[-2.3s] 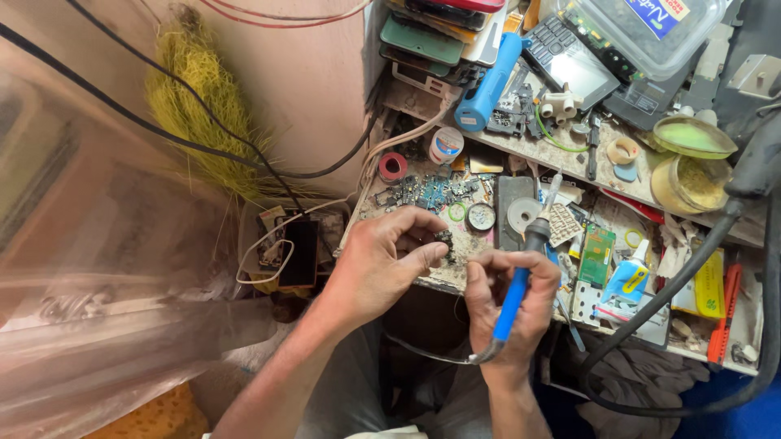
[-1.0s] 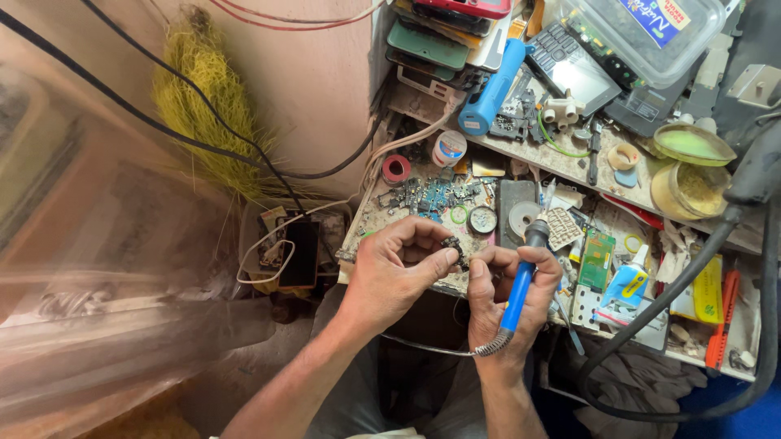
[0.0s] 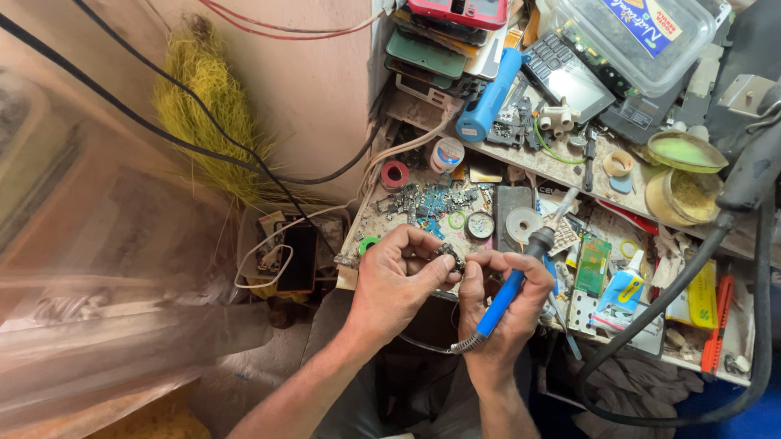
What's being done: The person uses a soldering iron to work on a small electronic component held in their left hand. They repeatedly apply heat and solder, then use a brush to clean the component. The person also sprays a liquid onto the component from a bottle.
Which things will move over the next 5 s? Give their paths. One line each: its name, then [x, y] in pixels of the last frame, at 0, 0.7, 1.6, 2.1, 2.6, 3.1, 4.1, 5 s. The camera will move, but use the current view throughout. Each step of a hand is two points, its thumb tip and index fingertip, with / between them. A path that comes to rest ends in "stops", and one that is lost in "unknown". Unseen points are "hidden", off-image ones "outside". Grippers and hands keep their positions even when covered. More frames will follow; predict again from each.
blue-handled soldering iron: [519, 274] [518, 275] [523, 274] [526, 276] [521, 282] [527, 282] [530, 294] [539, 294]
small dark circuit board: [450, 257] [447, 257] [450, 262] [451, 269] [442, 263] [454, 281] [470, 293] [463, 298]
left hand: [448, 260]/[439, 249] [446, 262]/[438, 252] [448, 272]/[442, 261] [446, 279]/[441, 264] [435, 268]/[426, 256] [458, 289]/[455, 266] [454, 321]/[467, 297] [457, 305]/[453, 276]
right hand: [469, 268]/[509, 257] [459, 275]/[505, 257] [467, 279]/[511, 258] [468, 287]/[515, 256] [473, 288]/[511, 265] [475, 289]/[514, 267] [490, 302]/[519, 284] [485, 298]/[530, 282]

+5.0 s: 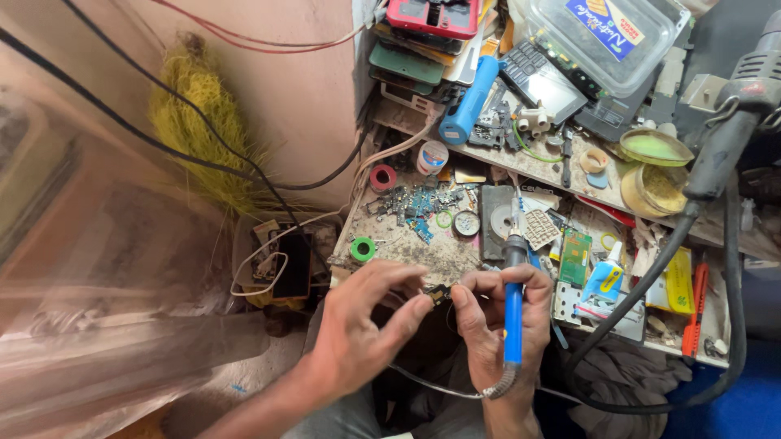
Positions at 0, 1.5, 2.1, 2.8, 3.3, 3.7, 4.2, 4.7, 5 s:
blue-handled soldering iron: [514, 285] [471, 322] [531, 332] [563, 316] [695, 416] [702, 397] [653, 385] [576, 365] [537, 317]
small dark circuit board: [436, 294] [281, 259] [289, 262] [290, 282] [279, 284] [278, 286] [261, 274] [249, 275] [244, 272]
orange utility knife: [696, 309] [696, 309] [696, 309] [696, 309] [696, 309] [684, 328] [728, 391] [490, 279] [465, 257]
left hand: [426, 300]/[422, 270] [272, 257]/[282, 263] [282, 258]/[290, 267] [283, 273]/[287, 281] [271, 277]/[277, 279] [270, 278]/[275, 283] [250, 268]/[257, 278] [239, 267]/[246, 277] [234, 264]/[243, 274]
right hand: [458, 293]/[503, 273] [428, 323]/[463, 310] [488, 324]/[523, 323] [537, 305]/[548, 300] [652, 373]/[674, 387] [668, 365]/[691, 379] [734, 388]/[774, 409] [519, 325]/[551, 333] [480, 292]/[511, 294]

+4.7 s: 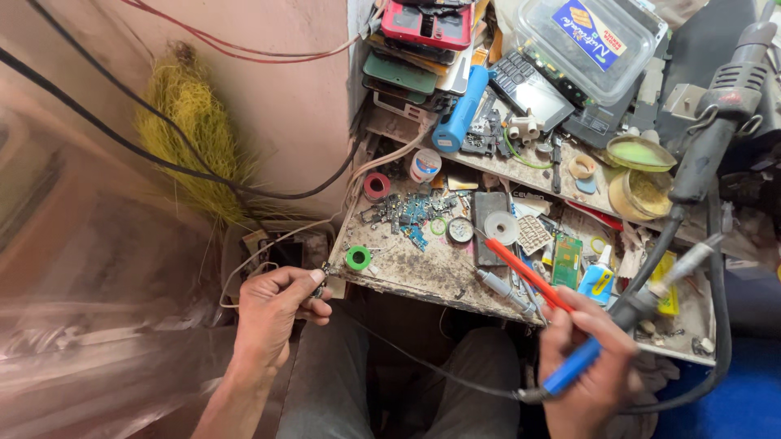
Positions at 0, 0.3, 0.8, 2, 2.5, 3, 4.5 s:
blue-handled soldering iron: [607, 335] [577, 300] [605, 293] [479, 314] stops
orange utility knife: [527, 274] [508, 259] [521, 258] [402, 283] stops
left hand: [315, 273]/[320, 281] [311, 270]/[318, 278] [309, 270]/[315, 279] [306, 259]/[317, 268] stops
right hand: [559, 308]/[586, 312] [529, 284]/[557, 284] [553, 279]/[586, 273] [434, 314]/[457, 304] stops

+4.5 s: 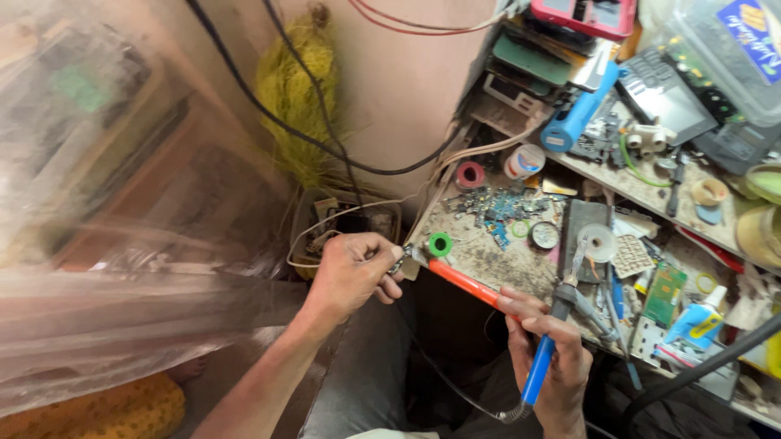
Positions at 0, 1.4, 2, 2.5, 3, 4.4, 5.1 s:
blue-handled soldering iron: [553, 332] [701, 356] [569, 370] [524, 344] [559, 361] [694, 356] [683, 388]
orange utility knife: [472, 285] [602, 290] [485, 309] [463, 282] [488, 290] [644, 284] [631, 278]
right hand: [509, 321]/[534, 320] [642, 331]/[684, 334] [520, 348]/[552, 350] [491, 318]/[508, 322] [519, 328]/[540, 335] [644, 315]/[673, 334] [635, 342]/[665, 358]

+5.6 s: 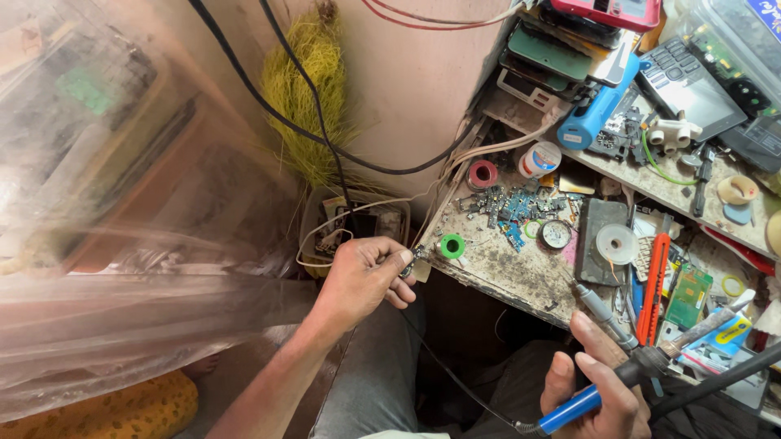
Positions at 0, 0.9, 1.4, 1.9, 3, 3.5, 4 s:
blue-handled soldering iron: [613, 384] [562, 378] [493, 328] [487, 314] [491, 311] [498, 320] [489, 319]
right hand: [559, 348]/[592, 359] [559, 380]/[564, 347] [475, 316]/[480, 293] [465, 303]/[471, 281] [469, 302]/[472, 278] [477, 309]/[477, 287] [466, 309]/[469, 285]

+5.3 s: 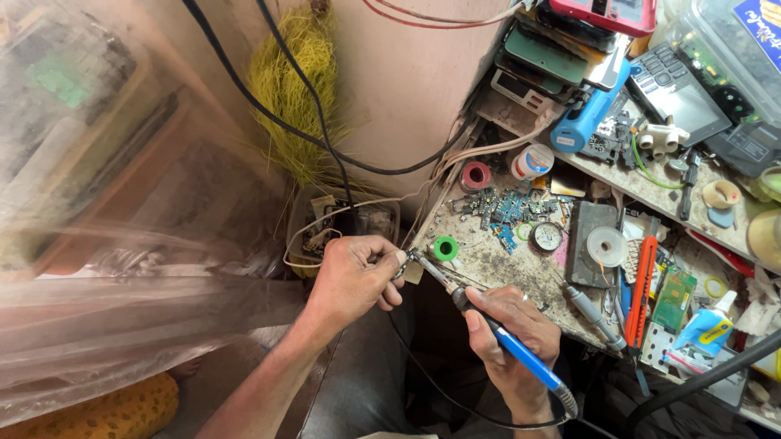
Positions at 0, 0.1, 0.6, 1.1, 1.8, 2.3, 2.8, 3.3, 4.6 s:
blue-handled soldering iron: [491, 324] [490, 324] [504, 330] [504, 331] [545, 348] [566, 361] [680, 370] [694, 363] [675, 369]
small dark circuit board: [406, 261] [406, 261] [408, 265] [409, 263] [406, 265] [405, 266] [401, 275] [402, 278] hidden
orange utility knife: [641, 290] [641, 290] [641, 290] [641, 290] [641, 290] [641, 290] [641, 290] [653, 306] [611, 300]
left hand: [402, 253]/[402, 269] [402, 253]/[402, 270] [404, 256]/[404, 272] [405, 255]/[405, 272] [403, 255]/[404, 273] [401, 257]/[404, 271] [397, 268]/[399, 281] [398, 270]/[400, 281] [543, 308]/[532, 318]
right hand: [468, 313]/[472, 289] [468, 313]/[472, 289] [481, 318]/[481, 293] [481, 317]/[481, 293] [531, 327]/[539, 309] [545, 339]/[564, 321] [639, 341]/[676, 339] [655, 344]/[700, 337] [643, 339]/[684, 340]

